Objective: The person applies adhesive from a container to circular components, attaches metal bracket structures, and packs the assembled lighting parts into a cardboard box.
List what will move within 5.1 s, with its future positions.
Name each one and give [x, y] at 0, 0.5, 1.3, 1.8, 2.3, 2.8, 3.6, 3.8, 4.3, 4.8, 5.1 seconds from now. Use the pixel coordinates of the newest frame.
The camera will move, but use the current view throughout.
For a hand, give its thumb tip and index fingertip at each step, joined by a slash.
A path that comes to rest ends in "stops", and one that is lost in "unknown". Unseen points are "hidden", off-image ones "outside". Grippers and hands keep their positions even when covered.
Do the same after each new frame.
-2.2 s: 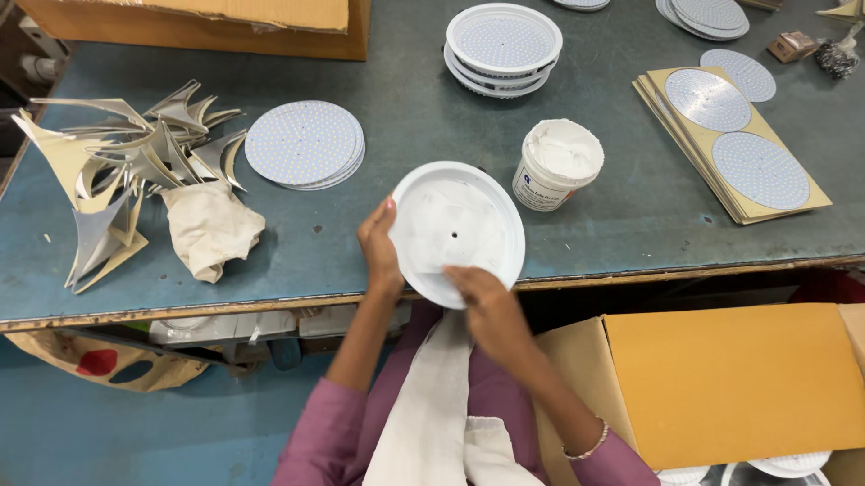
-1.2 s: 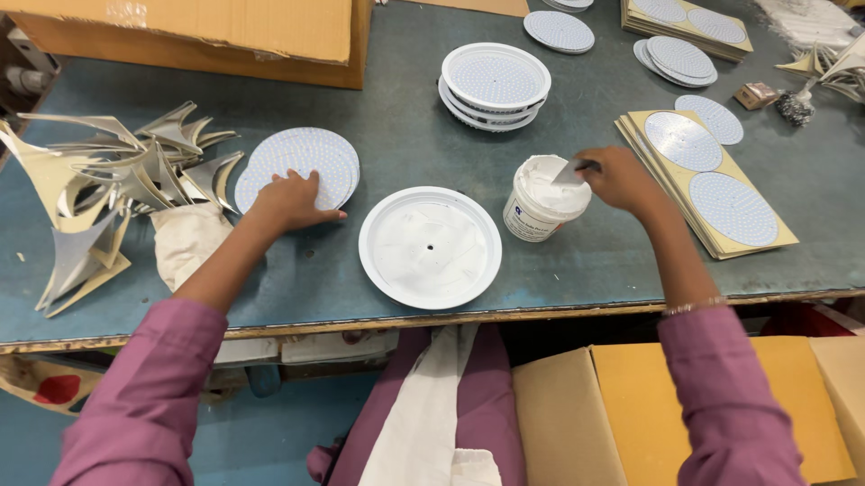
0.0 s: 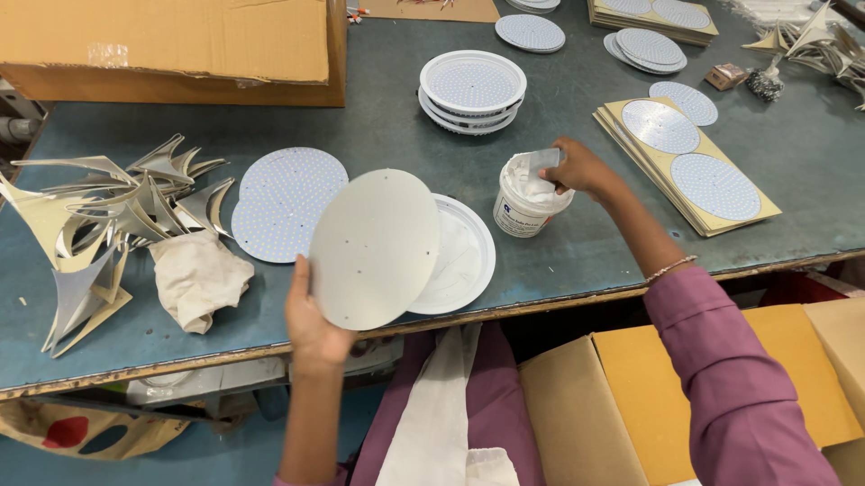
flat metal scraper: [543, 162] [538, 164] [544, 163] [560, 163] [486, 174] [475, 195] [443, 212] [418, 229] [420, 264] [474, 243] [472, 258]
round LED board with aluminium back: [374, 248] [358, 244] [375, 256] [376, 251] [423, 263] [421, 270] [412, 266] [422, 259] [437, 267] [445, 283] [448, 282]
left hand: [300, 258]/[331, 240] [272, 279]/[317, 243] [296, 284]/[347, 239] [303, 273]/[348, 238] [346, 274]/[404, 243] [341, 271]/[403, 247] [358, 280]/[405, 245] [374, 290]/[416, 256] [387, 296]/[430, 269] [402, 302]/[445, 284] [412, 304]/[452, 292]
right hand: [542, 174]/[550, 156] [535, 171]/[544, 151] [537, 165]/[566, 149] [556, 164]/[571, 154] [496, 182]/[501, 167] [485, 201]/[489, 188] [455, 232]/[453, 206] [426, 266]/[421, 227] [430, 304]/[419, 273] [466, 246]/[460, 225] [466, 262]/[463, 241]

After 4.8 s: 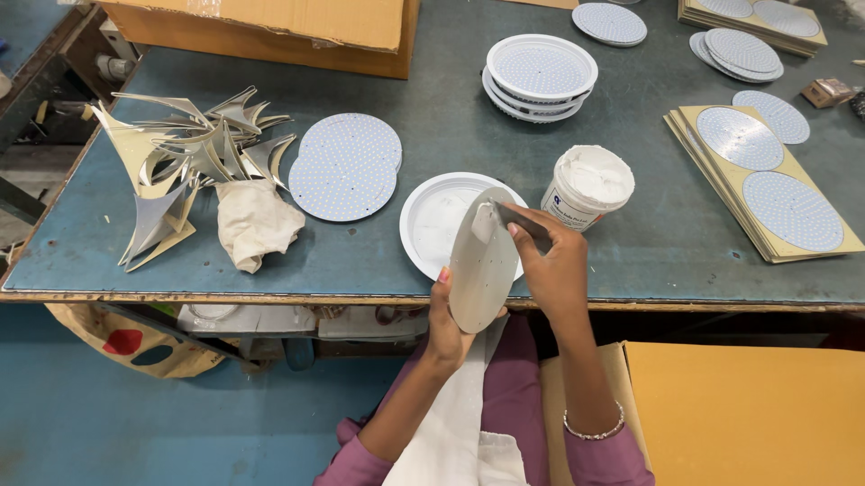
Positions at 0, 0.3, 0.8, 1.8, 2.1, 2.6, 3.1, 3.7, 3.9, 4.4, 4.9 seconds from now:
flat metal scraper: [520, 223] [516, 237] [532, 230] [501, 254] [489, 271] [486, 329] [545, 266] [529, 298] [538, 307] [536, 282] [505, 310]
round LED board with aluminium back: [484, 259] [487, 259] [493, 261] [496, 255] [500, 261] [489, 271] [494, 282] [472, 276] [478, 269] [491, 255] [494, 257]
left hand: [440, 272]/[484, 262] [448, 276]/[489, 271] [463, 280]/[495, 288] [443, 247]/[496, 245] [439, 241]/[497, 237] [431, 240]/[495, 238] [432, 247]/[492, 250] [408, 248]/[468, 246] [413, 245]/[471, 237] [447, 269]/[479, 251] [456, 277]/[498, 274]
right hand: [512, 224]/[508, 202] [510, 239]/[510, 218] [524, 228]/[529, 221] [514, 271]/[498, 247] [506, 279]/[477, 250] [514, 347]/[477, 312] [551, 270]/[531, 247] [545, 310]/[520, 281] [546, 313]/[531, 286] [533, 283]/[536, 276] [511, 338]/[510, 306]

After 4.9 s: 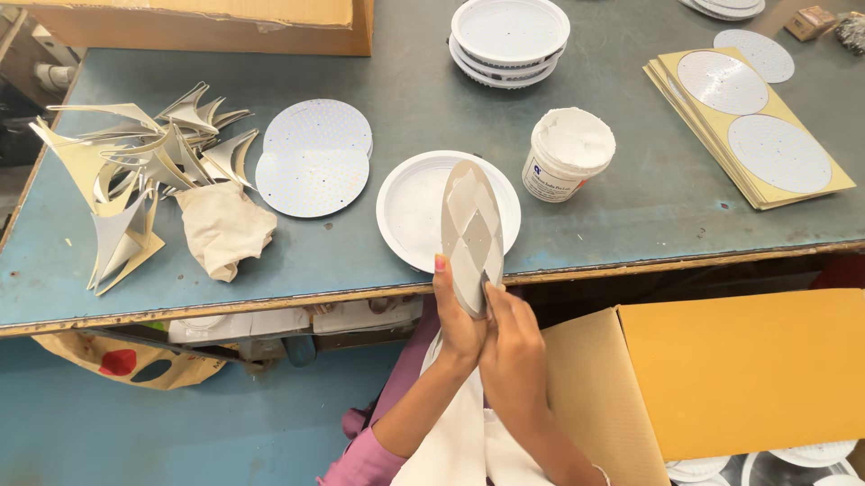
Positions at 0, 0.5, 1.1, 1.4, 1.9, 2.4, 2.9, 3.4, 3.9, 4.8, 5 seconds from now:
flat metal scraper: [487, 292] [527, 264] [486, 321] [523, 248] [496, 300] [472, 320] [467, 317] [523, 245] [483, 309] [449, 313] [508, 245]
round LED board with aluminium back: [472, 239] [460, 244] [460, 247] [468, 255] [466, 254] [470, 259] [474, 267] [478, 278] [459, 269] stops
left hand: [434, 264]/[479, 256] [411, 260]/[456, 233] [417, 275]/[461, 251] [417, 278]/[459, 247] [413, 276]/[459, 251] [421, 278]/[465, 258] [416, 272]/[466, 250] [407, 264]/[466, 243] [389, 259]/[442, 238] [386, 261]/[448, 248] [377, 259]/[445, 245]
right hand: [495, 320]/[491, 287] [529, 273]/[527, 258] [488, 329]/[479, 307] [523, 252]/[518, 236] [505, 306]/[492, 285] [484, 332]/[470, 304] [487, 329]/[467, 301] [533, 255]/[510, 227] [508, 322]/[479, 290] [478, 322]/[442, 296] [516, 257]/[496, 234]

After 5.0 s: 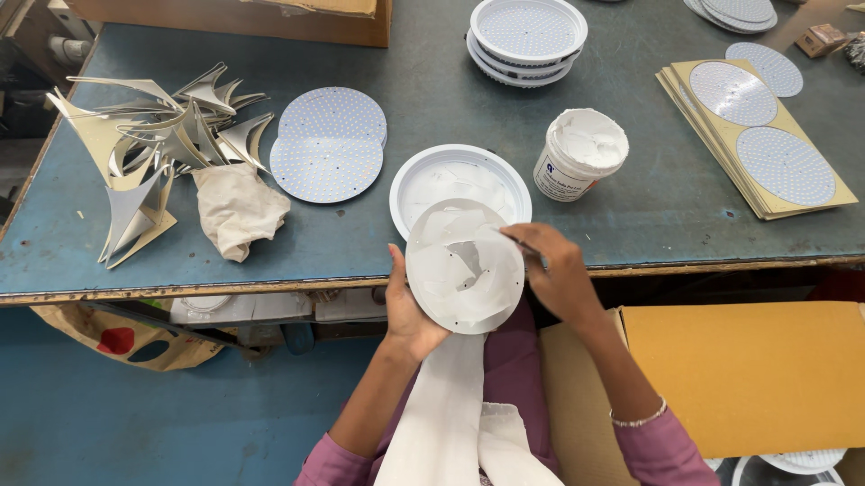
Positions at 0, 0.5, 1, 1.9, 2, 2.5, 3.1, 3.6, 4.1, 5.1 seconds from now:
flat metal scraper: [518, 240] [499, 240] [444, 271] [571, 236] [572, 236] [564, 245] [581, 241] [593, 240] [592, 240] [586, 241]
round LED board with aluminium back: [464, 266] [458, 257] [462, 256] [482, 280] [488, 285] [501, 285] [511, 290] [518, 289] stops
left hand: [389, 246]/[455, 237] [389, 238]/[429, 224] [398, 241]/[430, 227] [409, 263]/[448, 248] [415, 266]/[453, 252] [422, 269]/[442, 252] [441, 272]/[452, 278] [446, 274]/[457, 277] [448, 275]/[460, 285] [449, 279]/[456, 291]
right hand: [525, 253]/[507, 229] [518, 256]/[492, 225] [460, 297]/[450, 256] [595, 251]/[541, 231] [596, 253]/[540, 231] [592, 259]/[553, 241] [610, 255]/[571, 240] [624, 255]/[587, 240] stops

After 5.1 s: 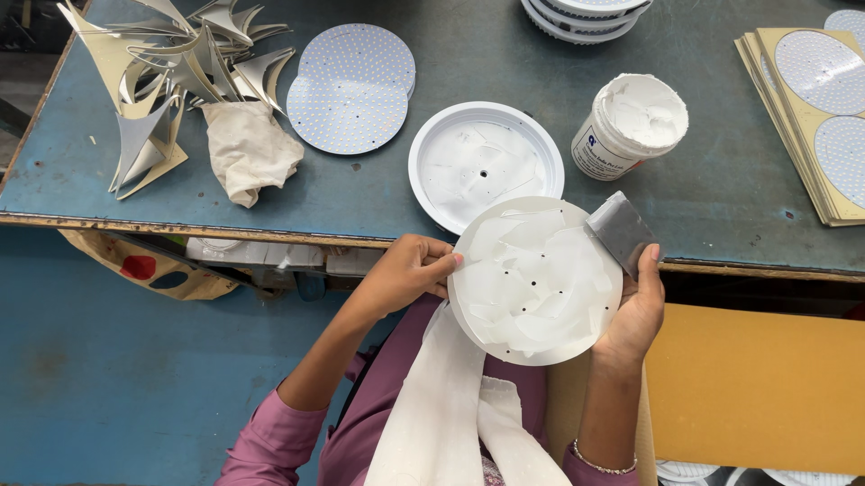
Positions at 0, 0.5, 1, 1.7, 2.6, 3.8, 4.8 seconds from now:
flat metal scraper: [622, 232] [620, 235] [619, 237] [617, 238] [577, 244] [544, 212] [398, 204]
round LED board with aluminium back: [534, 281] [531, 282] [534, 281] [534, 279] [522, 281] [334, 240] [263, 253]
left hand: [462, 256]/[469, 269] [460, 259]/[457, 276] [454, 249]/[470, 255] [448, 250]/[469, 253] [434, 254]/[453, 256] [247, 257]/[272, 252] [174, 290]/[201, 281]
right hand: [659, 251]/[622, 233] [657, 254]/[620, 233] [653, 254]/[615, 233] [648, 253]/[615, 231] [628, 251]/[596, 228] [587, 210]/[574, 217] [274, 104]/[293, 66]

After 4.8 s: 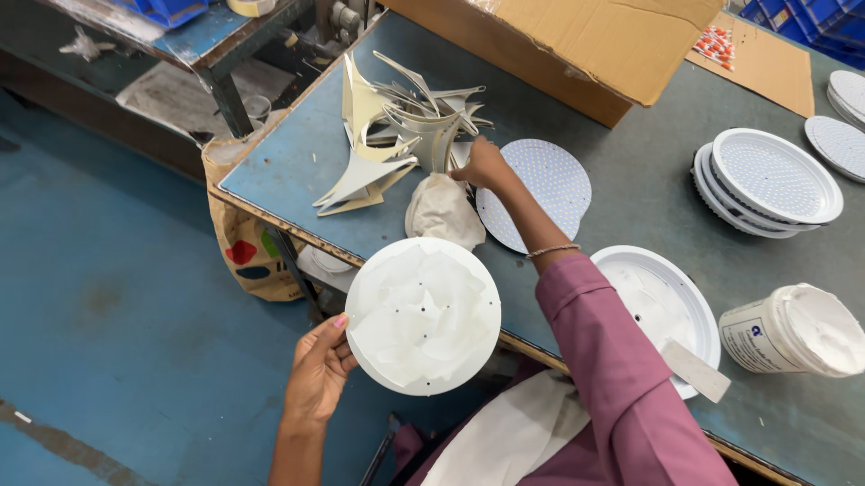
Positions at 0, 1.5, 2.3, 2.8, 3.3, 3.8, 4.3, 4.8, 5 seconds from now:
round LED board with aluminium back: [423, 315] [428, 305] [420, 302] [420, 302] [418, 303] [416, 303] [415, 304] [419, 301] [432, 297]
bunch of curved metal offcuts: [462, 149] [478, 131] [468, 144] [467, 145] [456, 122] [465, 144] [467, 149] [478, 112] [520, 92]
left hand: [337, 320]/[359, 318] [347, 311]/[368, 310] [339, 312]/[359, 309] [341, 311]/[361, 308] [338, 313]/[358, 311] [335, 314]/[354, 310] [335, 315]/[356, 311] [341, 312]/[361, 306] [354, 307]/[375, 304]
right hand: [449, 176]/[476, 151] [492, 126]/[494, 126] [490, 148]/[480, 139] [478, 146]/[476, 148] [484, 120]/[484, 124] [489, 119]/[480, 122] [479, 141]/[491, 123] [502, 93]/[508, 91] [549, 73]/[552, 65]

